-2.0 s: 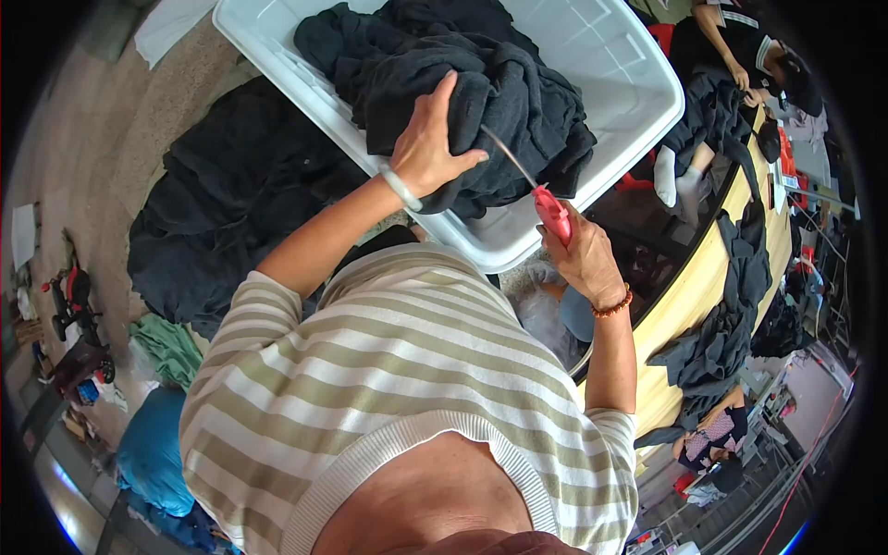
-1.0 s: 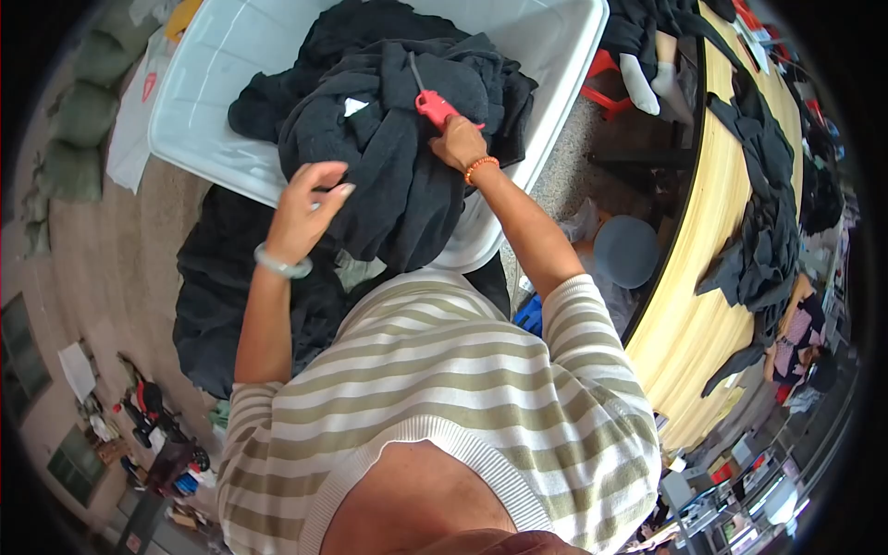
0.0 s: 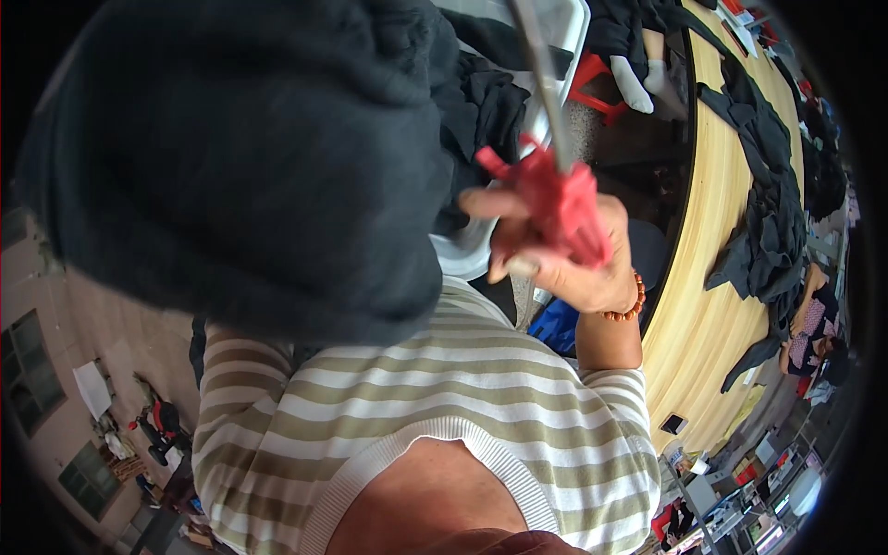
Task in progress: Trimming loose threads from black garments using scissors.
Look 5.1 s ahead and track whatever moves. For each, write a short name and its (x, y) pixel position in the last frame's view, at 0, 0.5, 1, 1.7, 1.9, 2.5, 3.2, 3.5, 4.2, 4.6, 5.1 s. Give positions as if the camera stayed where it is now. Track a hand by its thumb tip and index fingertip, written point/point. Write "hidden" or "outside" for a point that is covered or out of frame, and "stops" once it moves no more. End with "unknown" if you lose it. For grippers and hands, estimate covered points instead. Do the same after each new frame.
red air blow gun with metal nozzle: (562, 205) (503, 129) (487, 92) (405, 81) (413, 86) (496, 149) (508, 192) (542, 236) (463, 217) (444, 252) (450, 127)
black buttoned jacket: (264, 160) (384, 195) (399, 175) (380, 174) (382, 172) (364, 175) (359, 180) (376, 186) (363, 184) (384, 180) (381, 162)
left hand: (299, 150)/(326, 115) (275, 268)/(278, 252) (337, 154)/(319, 143) (263, 169)/(266, 148) (253, 168)/(255, 149) (217, 168)/(216, 155) (442, 240)/(447, 202) (452, 265)/(468, 250) (371, 211)/(356, 191) (365, 217)/(360, 196) (325, 207)/(315, 190)
right hand: (512, 272)/(487, 212) (488, 157)/(493, 150) (485, 113)/(493, 111) (427, 101)/(422, 81) (433, 105)/(427, 87) (496, 163)/(502, 150) (511, 203)/(506, 183) (543, 246)/(538, 227) (456, 234)/(455, 212) (453, 263)/(458, 242) (465, 147)/(476, 138)

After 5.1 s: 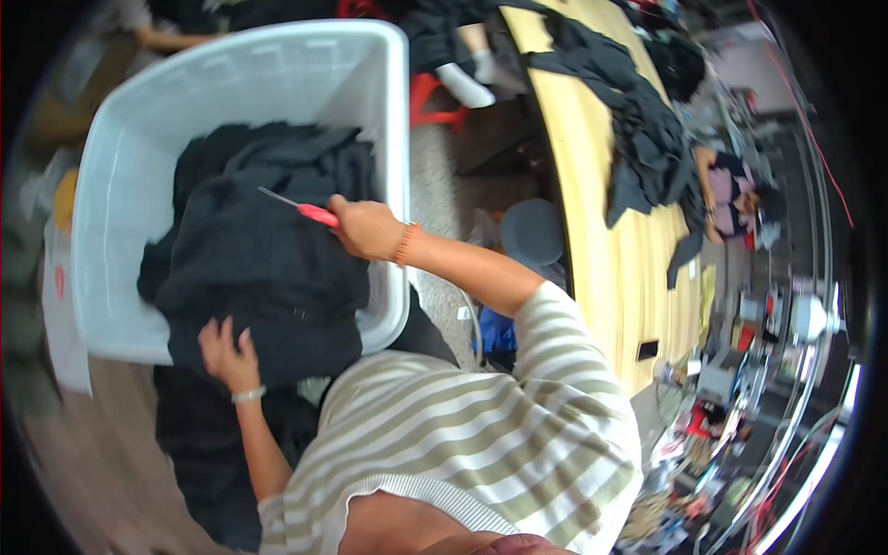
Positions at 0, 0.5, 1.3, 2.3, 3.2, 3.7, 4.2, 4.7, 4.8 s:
red air blow gun with metal nozzle: (316, 214) (321, 188) (329, 155) stops
black buttoned jacket: (271, 271) (271, 298) (250, 311) (254, 329) (264, 319) (255, 328) (268, 354) (280, 326) (278, 326)
left hand: (241, 333)/(225, 321) (211, 369)/(193, 375) (234, 391)/(229, 396) (217, 379)/(211, 354) (195, 379)/(189, 371) (253, 397)/(249, 376) (207, 403)/(196, 413) (210, 342)/(209, 349) (212, 345)/(210, 352)
right hand: (336, 228)/(343, 215) (283, 174)/(286, 157) (255, 302)/(240, 286) (303, 335)/(285, 319) (369, 289)/(357, 279) (366, 333)/(348, 314) (404, 415)/(378, 392) (408, 326)/(393, 299) (396, 330)/(379, 299)

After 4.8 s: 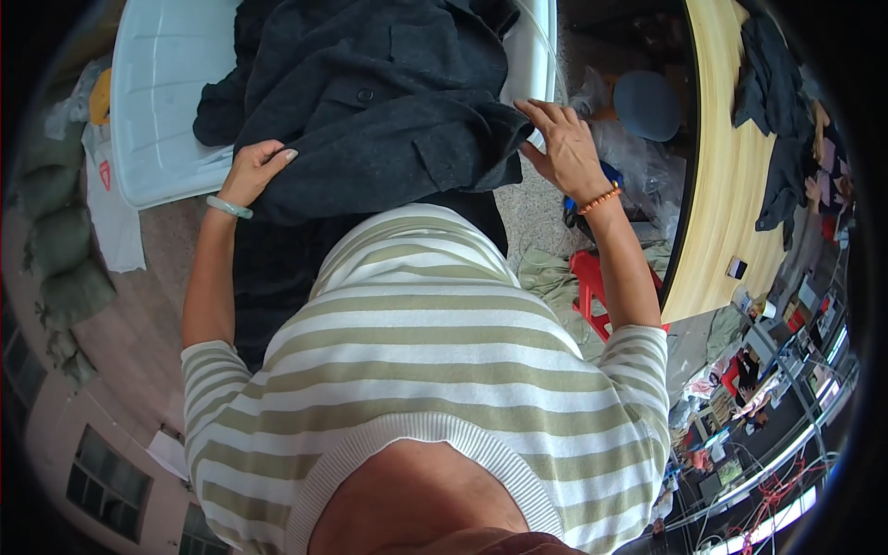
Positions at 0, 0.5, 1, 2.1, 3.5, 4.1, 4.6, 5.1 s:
black buttoned jacket: (386, 122) (366, 124) (382, 120) (357, 110) (426, 95) (396, 61) (386, 83) (380, 101)
left hand: (291, 153)/(287, 164) (285, 141)/(292, 146) (291, 152)/(294, 151) (322, 180)/(317, 171) (307, 115)/(307, 115) (329, 151)/(333, 140) (330, 151)/(334, 147) (294, 154)/(297, 145)
right hand: (534, 143)/(521, 103) (502, 151)/(504, 112) (540, 88)/(533, 92) (337, 163)/(325, 156) (326, 158)/(330, 152) (349, 148)/(350, 136) (364, 155)/(349, 151) (400, 158)/(401, 150)

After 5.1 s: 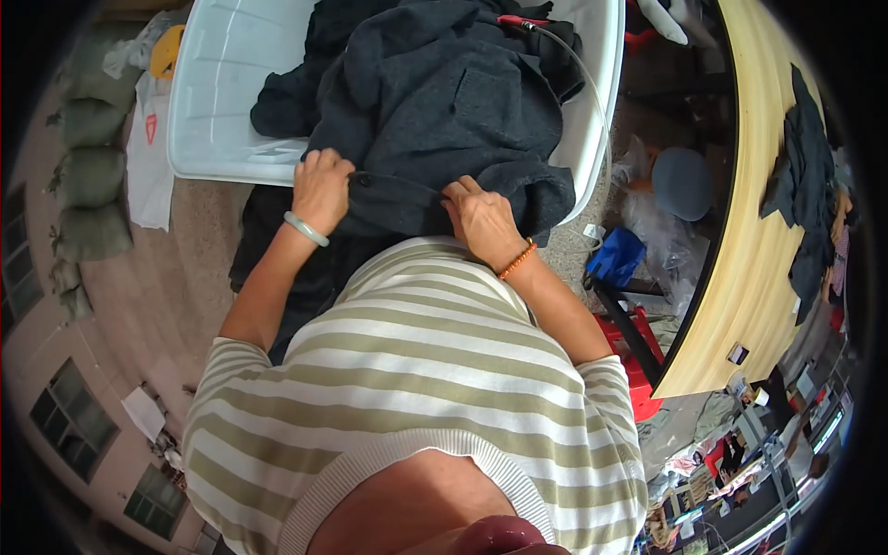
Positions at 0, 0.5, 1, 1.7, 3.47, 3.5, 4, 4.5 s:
black buttoned jacket: (437, 146) (430, 130) (427, 106) (440, 111) (447, 141) (448, 141) (449, 144) (440, 130)
left hand: (347, 176)/(352, 169) (418, 145)/(421, 137) (443, 149)/(441, 149) (437, 166)/(437, 163) (470, 138)/(475, 129) (474, 129)/(475, 123) (478, 150)/(479, 147) (483, 163)/(475, 167)
right hand: (445, 205)/(447, 197) (443, 192)/(443, 189) (442, 179)/(444, 165) (445, 191)/(447, 174) (475, 218)/(473, 210) (475, 216)/(474, 208) (489, 184)/(486, 173) (494, 186)/(501, 161)

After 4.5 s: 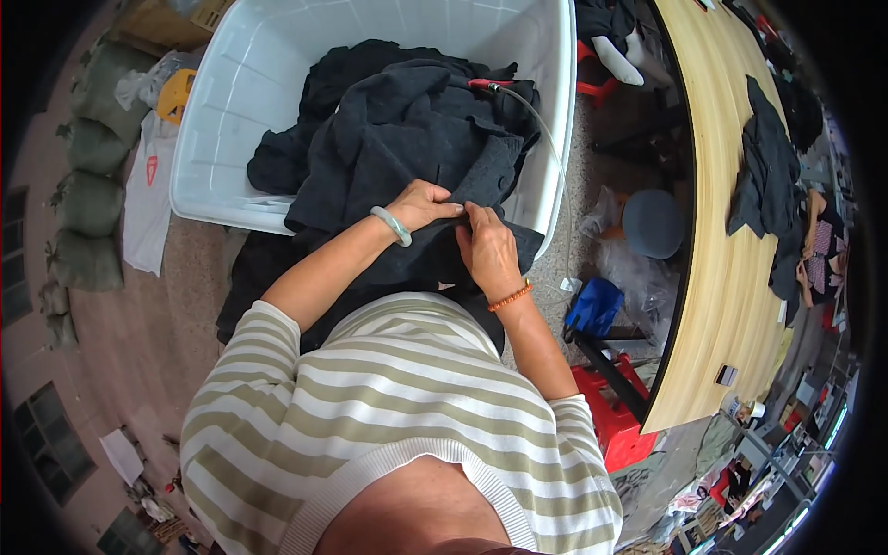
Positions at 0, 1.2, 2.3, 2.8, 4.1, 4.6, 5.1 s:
black buttoned jacket: (416, 180) (417, 197) (426, 160) (420, 164) (431, 200) (254, 354) (278, 346)
left hand: (456, 211)/(449, 215) (410, 195)/(414, 182) (463, 196)/(464, 196) (465, 220)/(473, 211) (451, 255)/(433, 190) (232, 450)/(210, 451) (246, 360)/(235, 362)
right hand: (465, 228)/(469, 205) (470, 244)/(474, 238) (468, 213)/(476, 205) (474, 231)/(482, 226) (641, 268)/(617, 247) (499, 163)/(474, 161) (455, 156)/(455, 155)

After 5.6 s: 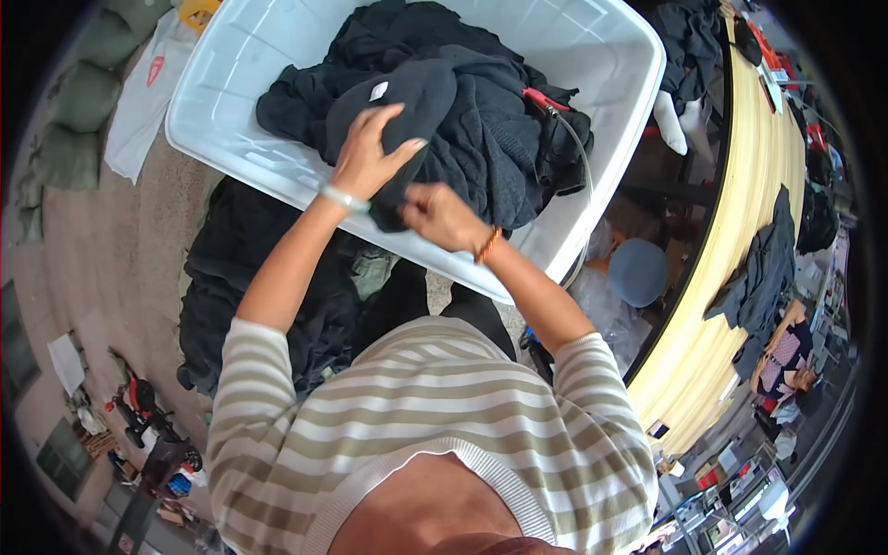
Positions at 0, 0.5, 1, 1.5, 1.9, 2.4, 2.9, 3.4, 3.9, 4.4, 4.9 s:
black buttoned jacket: (430, 132) (419, 148) (309, 288) (409, 204) (441, 192) (406, 193) (361, 227) (347, 248) (385, 214) (419, 190) (422, 189)
left hand: (416, 144)/(401, 106) (393, 74)/(381, 68) (60, 331)/(65, 281) (312, 213)/(299, 201) (357, 122)/(346, 109) (286, 234)/(286, 220) (248, 362)/(242, 348) (232, 344)/(221, 333) (219, 276)/(217, 270) (349, 233)/(338, 212) (336, 220)/(334, 196)
right hand: (405, 212)/(414, 214) (408, 329)/(421, 322) (532, 372)/(541, 371) (536, 296)/(533, 295) (661, 236)/(654, 222) (405, 110)/(401, 65) (365, 146)/(355, 134) (339, 113)/(331, 98) (466, 147)/(458, 150) (463, 142)/(462, 139) (466, 130)/(445, 119)

